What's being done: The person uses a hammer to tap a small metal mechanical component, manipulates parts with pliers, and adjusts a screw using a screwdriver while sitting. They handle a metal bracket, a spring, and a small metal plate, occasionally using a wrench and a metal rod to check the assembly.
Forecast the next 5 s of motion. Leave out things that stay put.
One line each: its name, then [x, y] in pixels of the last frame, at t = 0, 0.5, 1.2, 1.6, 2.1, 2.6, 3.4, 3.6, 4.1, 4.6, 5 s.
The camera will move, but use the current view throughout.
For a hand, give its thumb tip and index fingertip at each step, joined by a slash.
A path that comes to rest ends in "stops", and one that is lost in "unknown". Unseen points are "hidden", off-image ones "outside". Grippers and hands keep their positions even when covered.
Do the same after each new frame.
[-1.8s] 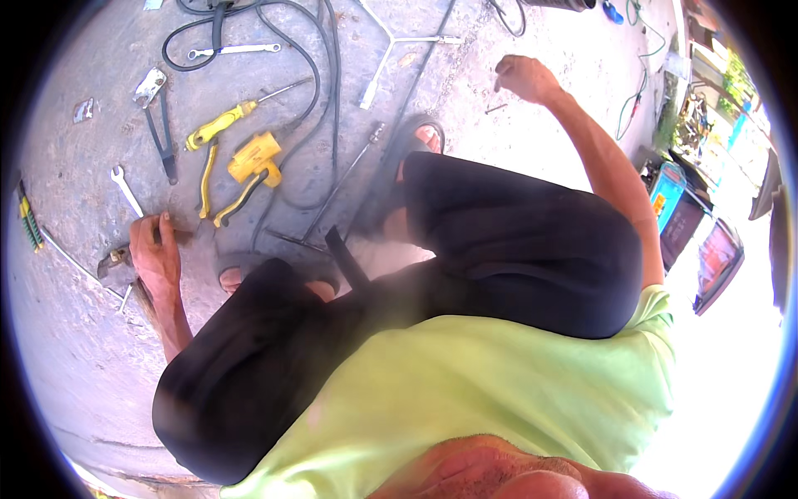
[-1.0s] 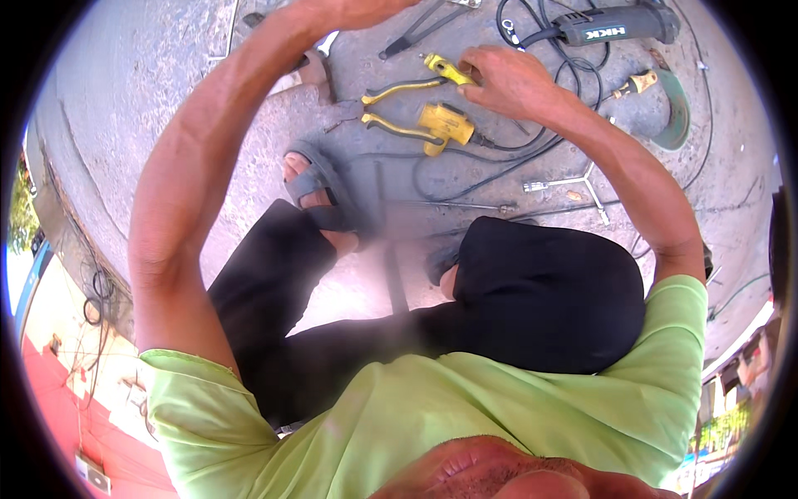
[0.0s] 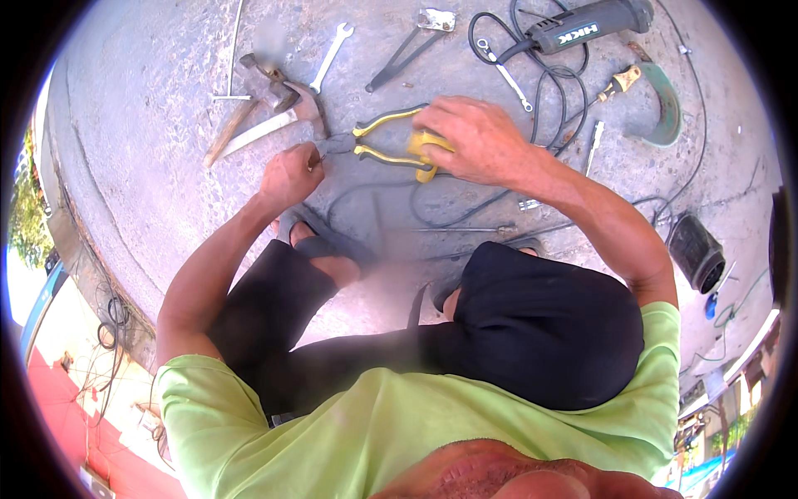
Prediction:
yellow-handled screwdriver: [436, 141] [493, 141] stops
black V-shaped bracket with shiny metal plate: [411, 46] [411, 46] [427, 27] [430, 26] [430, 25] [430, 24] [431, 24] [431, 24] [432, 37] [438, 38] [441, 45]
small rusty metal punch: [314, 160] [369, 93] [468, 5] [470, 4] [470, 3] [466, 4] stops
left hand: [318, 167]/[313, 162] [400, 83]/[401, 82] [428, 44]/[417, 19] [429, 43]/[415, 17] [432, 43]/[420, 15] [432, 40]/[422, 9] [433, 41]/[424, 10] [433, 41]/[424, 8] [437, 57]/[415, 30] [436, 56]/[423, 34] [438, 59]/[425, 29]
right hand: [432, 148]/[423, 123] [421, 91]/[414, 78] [453, 10]/[465, 6] [458, 10]/[469, 6] [458, 10]/[467, 5] [458, 10]/[463, 4] [454, 9]/[459, 3] [450, 7]/[458, 2] [456, 12]/[461, 6] [454, 7]/[464, 2] [453, 3]/outside

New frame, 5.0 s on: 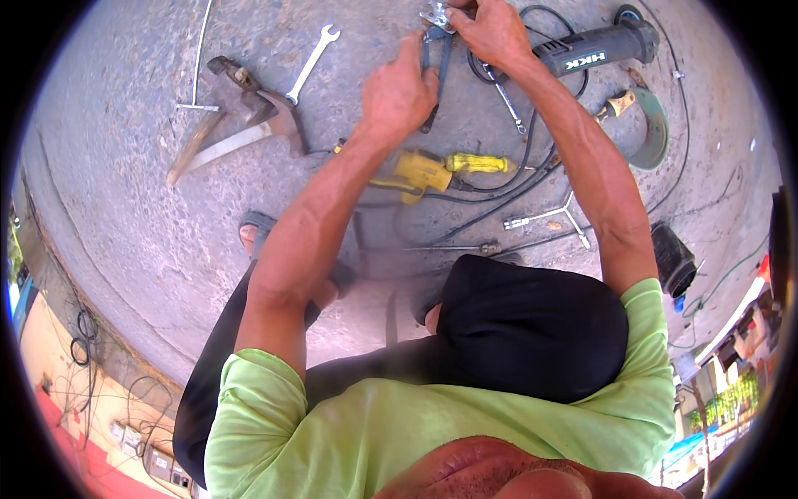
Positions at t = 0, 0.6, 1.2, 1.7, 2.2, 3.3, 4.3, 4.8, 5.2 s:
claw hammer with gray handle: [246, 137] [246, 137] [246, 137] [246, 137] [246, 137] [246, 137] [287, 159] [359, 66] [375, 59]
black V-shaped bracket with shiny metal plate: [436, 57] [436, 61] [437, 60] [437, 61] [436, 65] [435, 73] [432, 70] [432, 70] [425, 74]
small rusty metal punch: [463, 9] [464, 10] [477, 7] [472, 11] [463, 18] [452, 23] [447, 21] [446, 19] [443, 26]
left hand: [430, 71]/[417, 37] [415, 13]/[407, 11] [417, 15]/[417, 22] [417, 16]/[416, 24] [417, 16]/[415, 23] [386, 19]/[378, 22] [288, 195]/[288, 192] [351, 99]/[336, 89] [366, 88]/[346, 83]
right hand: [452, 10]/[463, 7] [449, 9]/[460, 6] [460, 3]/outside [453, 8]/[455, 1] [447, 15]/[450, 9] [440, 20]/[446, 8] [436, 21]/[443, 13] stops

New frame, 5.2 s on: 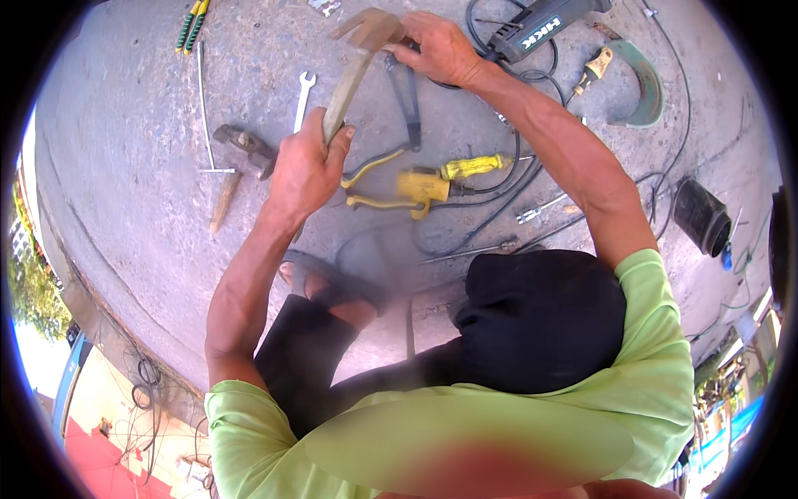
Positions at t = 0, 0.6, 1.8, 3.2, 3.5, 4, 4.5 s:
claw hammer with gray handle: [340, 100] [334, 112] [338, 110] [340, 112] [329, 103] [312, 97] [338, 97]
left hand: [349, 124]/[332, 123] [345, 132]/[332, 134] [351, 128]/[337, 130] [355, 130]/[341, 133] [348, 126]/[335, 128] [332, 125]/[319, 128] [351, 119]/[334, 119]

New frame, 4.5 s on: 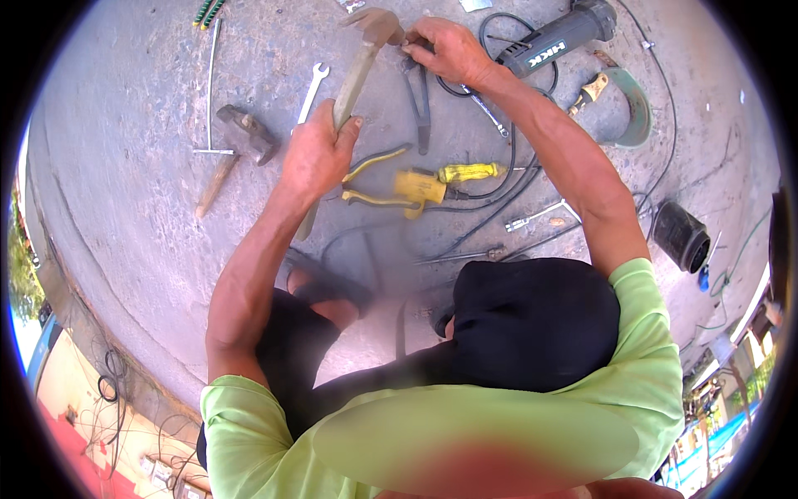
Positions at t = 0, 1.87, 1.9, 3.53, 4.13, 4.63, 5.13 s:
claw hammer with gray handle: [349, 92] [335, 193] stops
black V-shaped bracket with shiny metal plate: [418, 97] [455, 111] [453, 111] [474, 103] [448, 109] [451, 112] [405, 136]
small rusty metal punch: [420, 44] [502, 98] [498, 99] [507, 91] [468, 117] [480, 129] [483, 113]
left hand: [357, 116]/[338, 115] [465, 118]/[448, 77] [463, 118]/[447, 80] [463, 123]/[456, 77] [444, 124]/[443, 89] [441, 128]/[444, 98] [424, 105]/[433, 87]
right hand: [411, 48]/[410, 39] [482, 104]/[484, 93] [480, 104]/[482, 94] [513, 91]/[507, 142] [483, 119]/[482, 144] [469, 139]/[474, 133] [477, 124]/[494, 123]

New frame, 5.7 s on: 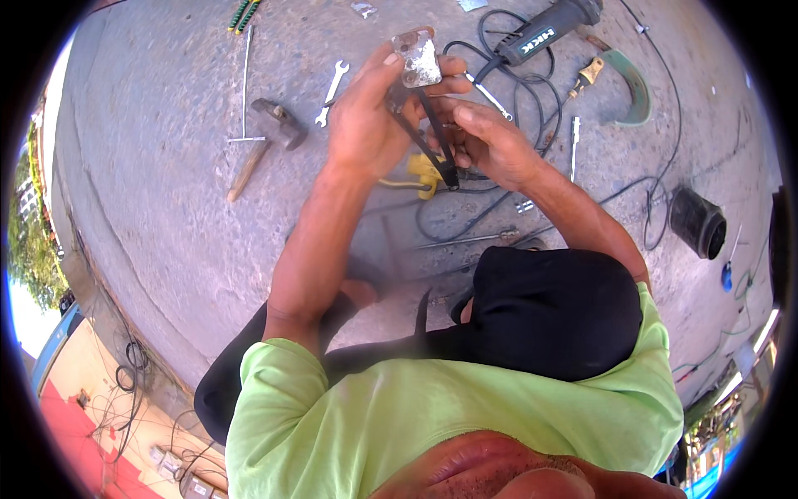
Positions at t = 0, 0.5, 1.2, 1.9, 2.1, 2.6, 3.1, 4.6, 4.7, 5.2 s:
black V-shaped bracket with shiny metal plate: [424, 107] [455, 101] [470, 107] [471, 109] [473, 110] [470, 113] [465, 115] [400, 99] [402, 98] [411, 103]
left hand: [394, 59]/[426, 39] [397, 59]/[396, 59] [433, 79]/[432, 91] [438, 82]/[438, 101] [439, 82]/[438, 101] [438, 83]/[437, 100] [433, 84]/[439, 98] [371, 76]/[379, 82] [375, 78]/[385, 82] [386, 81]/[394, 89]
right hand: [456, 108]/[428, 124] [458, 94]/[451, 110] [459, 96]/[452, 107] [459, 96]/[453, 102] [460, 95]/[453, 107] [457, 91]/[445, 115] [452, 94]/[451, 117] [407, 123]/[415, 110] [406, 122]/[412, 110] [400, 122]/[401, 110]

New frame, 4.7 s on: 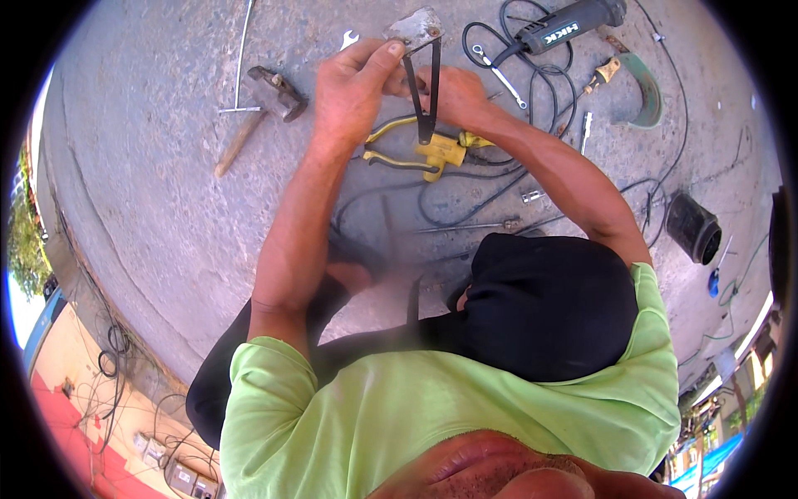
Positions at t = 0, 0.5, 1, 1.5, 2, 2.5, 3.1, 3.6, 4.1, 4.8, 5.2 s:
black V-shaped bracket with shiny metal plate: [423, 72] [431, 78] [438, 86] [454, 98] [455, 102] [451, 102] [449, 101] [455, 93] [474, 79] [487, 91] [495, 94]
left hand: [397, 47]/[404, 54] [407, 52]/[413, 62] [422, 60]/[428, 67] [427, 60]/[463, 88] [420, 62]/[464, 99] [423, 63]/[445, 107] [429, 64]/[448, 112] [447, 77]/[451, 112] [479, 116]/[457, 112] [489, 128]/[456, 112] [490, 129]/[464, 118]
right hand: [415, 100]/[421, 89] [407, 100]/[409, 88] [484, 55]/[473, 48] [495, 62]/[478, 54] [493, 60]/[476, 55] [519, 51]/[514, 37] [472, 86]/[474, 72] [474, 92]/[475, 81] [486, 106]/[490, 100] [518, 104]/[470, 92] [512, 102]/[471, 85]

